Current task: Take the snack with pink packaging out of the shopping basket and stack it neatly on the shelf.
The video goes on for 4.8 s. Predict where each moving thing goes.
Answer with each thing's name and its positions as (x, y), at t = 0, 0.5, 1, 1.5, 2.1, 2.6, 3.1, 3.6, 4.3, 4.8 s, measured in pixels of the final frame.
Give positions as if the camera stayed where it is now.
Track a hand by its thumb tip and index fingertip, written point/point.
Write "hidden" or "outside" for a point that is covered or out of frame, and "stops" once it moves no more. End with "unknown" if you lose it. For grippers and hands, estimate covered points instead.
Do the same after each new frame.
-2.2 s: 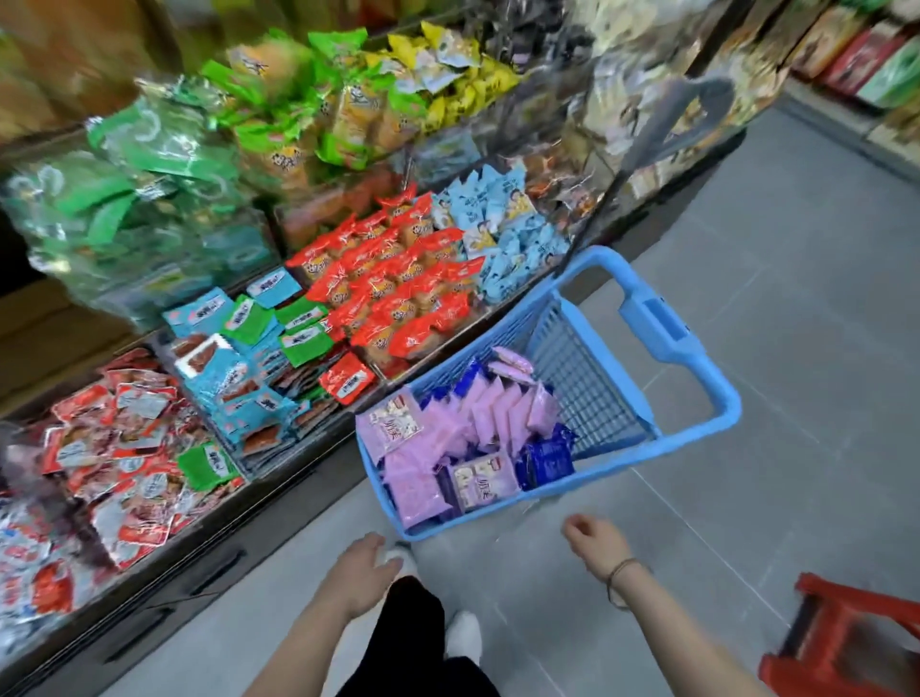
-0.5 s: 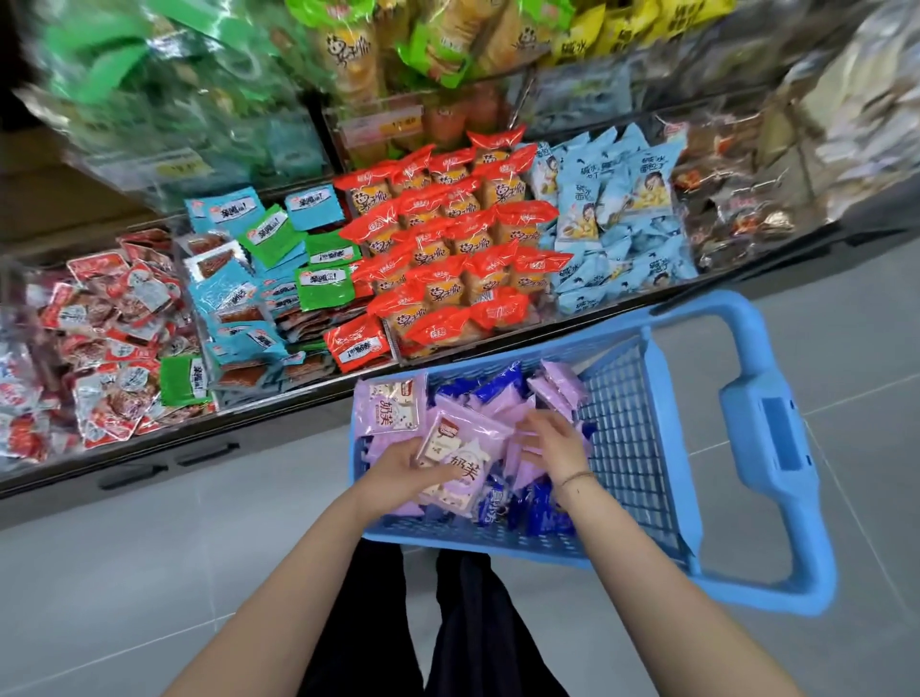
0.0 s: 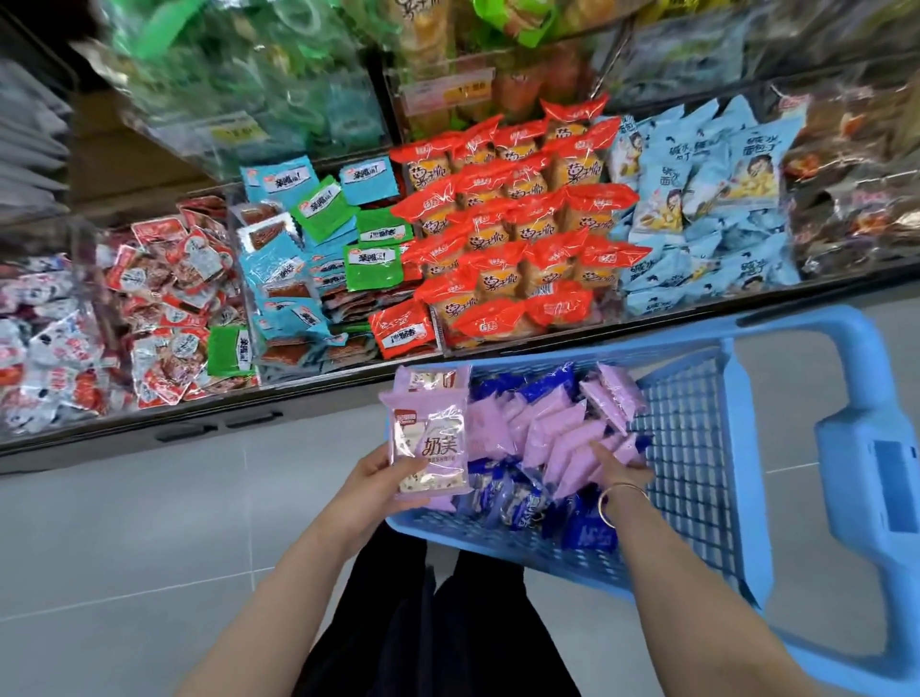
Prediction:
pink snack packet: (428, 443) (428, 460) (428, 467) hidden hidden hidden hidden hidden hidden hidden
pink snack packet: (589, 464) (628, 480) (475, 449) (397, 465) (414, 479) (440, 483) hidden hidden hidden hidden
pink snack packet: (571, 447) (571, 447) (571, 447) (586, 462) (597, 490) (575, 464) (478, 493) (396, 519) (315, 511) (28, 608)
pink snack packet: (553, 431) (553, 431) (553, 431) (553, 431) (553, 431) (553, 431) (553, 431) (571, 448) (558, 459) (226, 509)
left hand: (424, 462)/(432, 445) (428, 474)/(432, 452) (473, 460)/(476, 441) (407, 469)/(402, 454) (422, 474)/(418, 464) (454, 481)/(452, 468) (494, 511)/(482, 477) (407, 528)/(394, 511) (304, 524)/(318, 505) outside/(19, 609)
right hand: (587, 446)/(620, 462) (641, 501)/(641, 489) (478, 490)/(475, 483) (569, 448)/(583, 469) (609, 483)/(606, 482) (601, 486)/(583, 452) (507, 500)/(499, 487) (563, 427)/(578, 453) (554, 472)/(554, 465) (244, 524)/(242, 503)

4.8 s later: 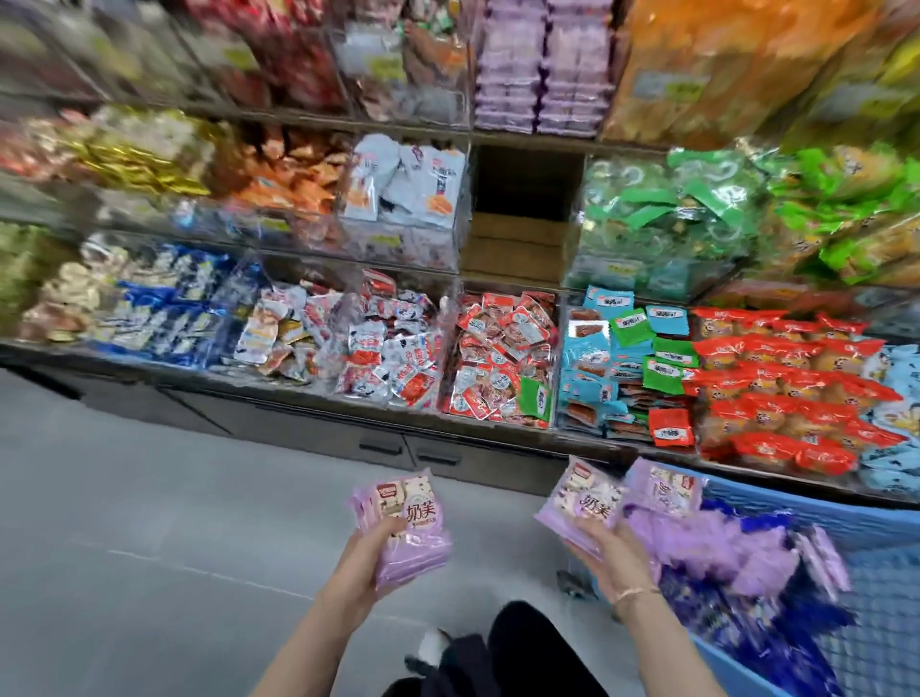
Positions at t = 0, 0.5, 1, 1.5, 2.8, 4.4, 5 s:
pink snack packet: (404, 520) (347, 368) (363, 194) (379, 142) (427, 122) outside outside
pink snack packet: (582, 503) (531, 384) (509, 170) outside outside stops
left hand: (410, 528)/(416, 517) (353, 378)/(360, 373) (367, 202)/(376, 205) (380, 147)/(390, 157) (434, 126)/(437, 139) (432, 175)/(412, 191) (434, 168)/(420, 190)
right hand: (575, 523)/(576, 506) (535, 398)/(534, 384) (518, 187)/(516, 171) outside (431, 123)/(458, 139) outside (430, 191)/(451, 197)

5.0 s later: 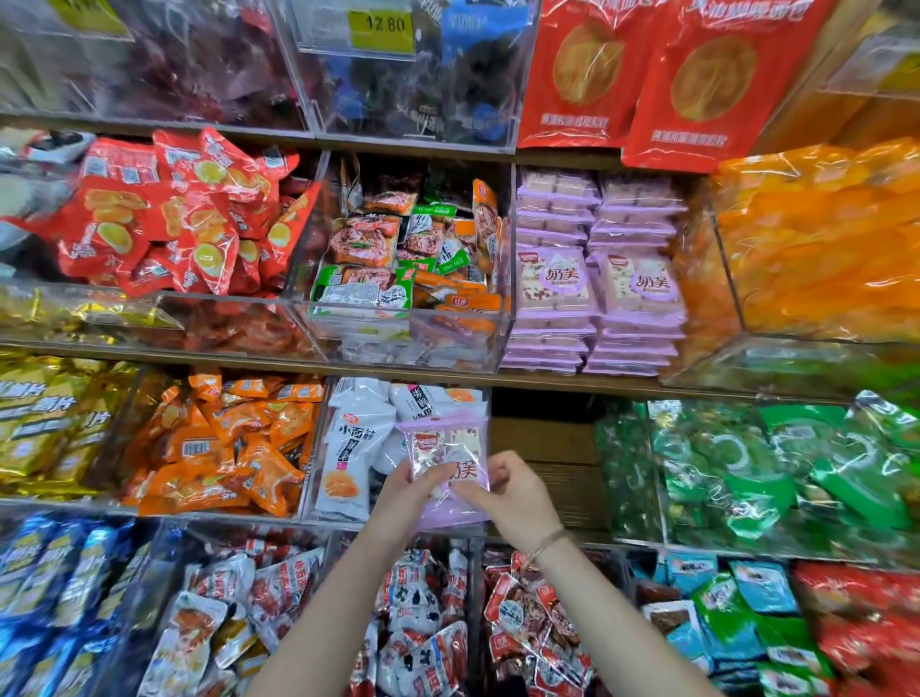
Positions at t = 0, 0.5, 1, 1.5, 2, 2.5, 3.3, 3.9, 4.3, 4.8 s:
pink snack packet: hidden (443, 461) (443, 459) (474, 458) (660, 278) (650, 290) (642, 267) stops
pink snack packet: (446, 463) (602, 355) (556, 258) stops
left hand: (458, 463)/(423, 444) (436, 461)/(430, 461) (433, 459)/(433, 457) (466, 459)/(478, 465) (480, 496)/(461, 448) (477, 498)/(461, 450) (477, 499)/(460, 454) (479, 568)/(463, 526) outside outside
right hand: (450, 485)/(479, 482) (621, 362)/(619, 353) (580, 265)/(586, 282) (486, 485)/(485, 488) (687, 292)/(665, 304) (652, 318)/(685, 280) (641, 329)/(636, 281) (564, 528)/(560, 511) outside outside

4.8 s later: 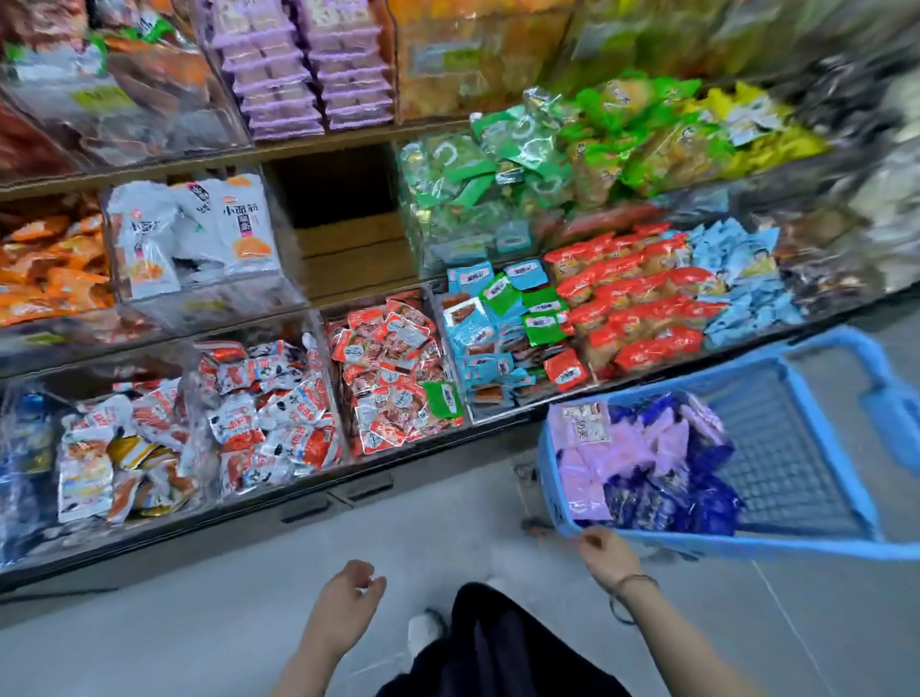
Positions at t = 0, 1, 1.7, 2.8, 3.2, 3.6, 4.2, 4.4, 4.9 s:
pink snack packet: (670, 446) (676, 443) (690, 451) (669, 433) (693, 464) hidden hidden hidden hidden
pink snack packet: hidden hidden (703, 440) (700, 416) (655, 446) (609, 479) (611, 459) (625, 449) hidden
pink snack packet: hidden (761, 386) (761, 386) (761, 386) (761, 386) (701, 420) (761, 386) (756, 387) (707, 424)
left hand: (380, 579)/(371, 574) (604, 533)/(578, 526) (588, 512)/(551, 503) (630, 421)/(647, 423) (671, 438)/(645, 434) (615, 474)/(598, 470) (622, 449)/(600, 449) (630, 441)/(615, 438) (656, 453)/(630, 455)
right hand: (581, 548)/(579, 559) (669, 426)/(679, 440) (688, 445)/(700, 450) (705, 415)/(683, 416) (675, 419)/(657, 428) (668, 429)/(689, 398) (744, 405)/(747, 396) (729, 417)/(733, 404) (670, 449)/(662, 442)

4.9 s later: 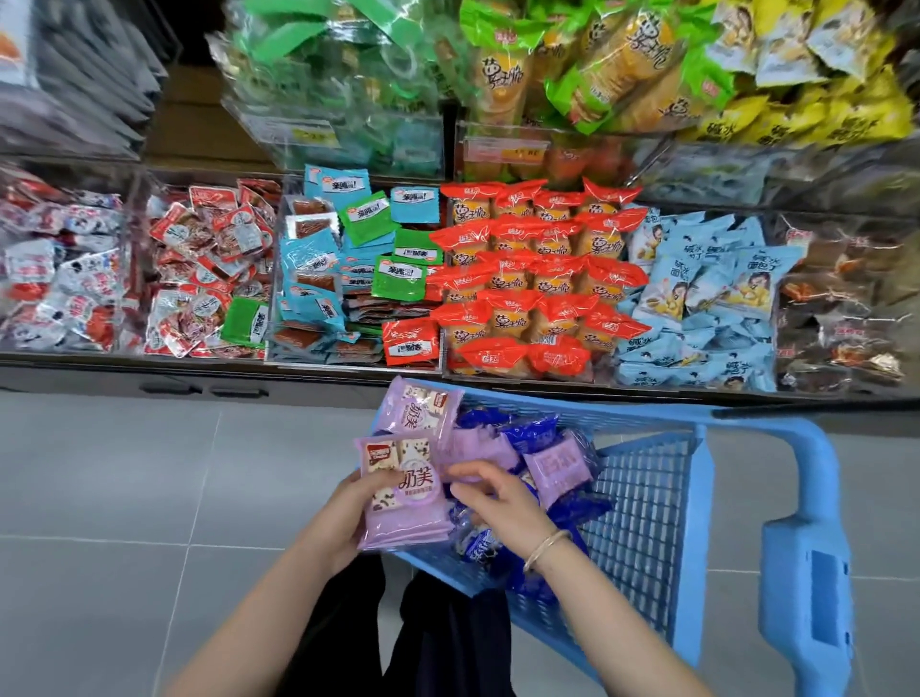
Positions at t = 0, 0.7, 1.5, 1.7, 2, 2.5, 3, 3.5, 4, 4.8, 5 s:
pink snack packet: (402, 486) (225, 529) outside outside outside outside outside outside outside hidden hidden
pink snack packet: (420, 410) (441, 420) (210, 395) (159, 341) (102, 191) outside outside outside outside stops
left hand: (413, 485)/(416, 472) (262, 526)/(273, 515) outside outside outside outside outside outside outside outside outside
right hand: (451, 486)/(446, 474) (443, 426)/(456, 419) (250, 379)/(239, 374) (195, 321)/(186, 326) (111, 220)/(146, 195) outside outside outside outside outside outside

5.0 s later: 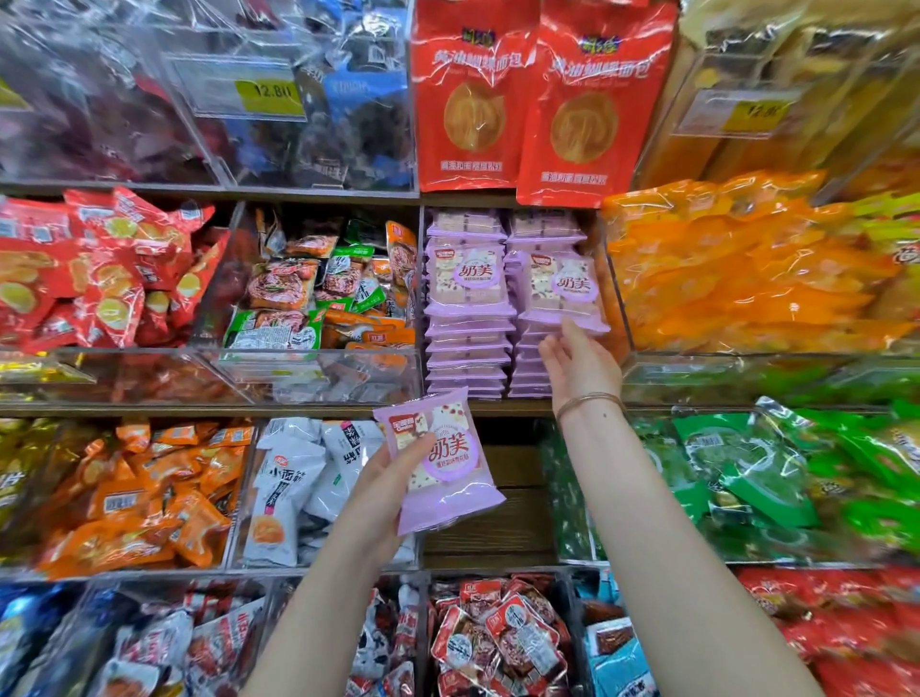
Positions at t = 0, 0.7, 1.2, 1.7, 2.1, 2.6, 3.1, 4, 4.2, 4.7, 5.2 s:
pink snack packet: hidden hidden (418, 448) (419, 444) (416, 446) (428, 438) (500, 380) (559, 269) (555, 265) (558, 260) (564, 271)
pink snack packet: (437, 458) (445, 452) (485, 274) (464, 260) stops
left hand: (437, 438)/(439, 429) (442, 432)/(434, 426) (372, 404)/(417, 405) (406, 433)/(419, 424) (402, 435)/(418, 429) (413, 424)/(432, 414) (445, 354)/(483, 362) (395, 315)/(392, 338) (395, 315)/(391, 339) (394, 317)/(390, 340) (422, 477)/(418, 447)
right hand: (561, 319)/(558, 325) (467, 451)/(479, 453) (522, 274)/(522, 286) (496, 260)/(501, 254) (500, 263)/(498, 252) (483, 275)/(497, 254) (537, 413)/(505, 373) (589, 311)/(569, 280) (589, 308)/(566, 276) (581, 303)/(562, 281) (569, 485)/(565, 452)

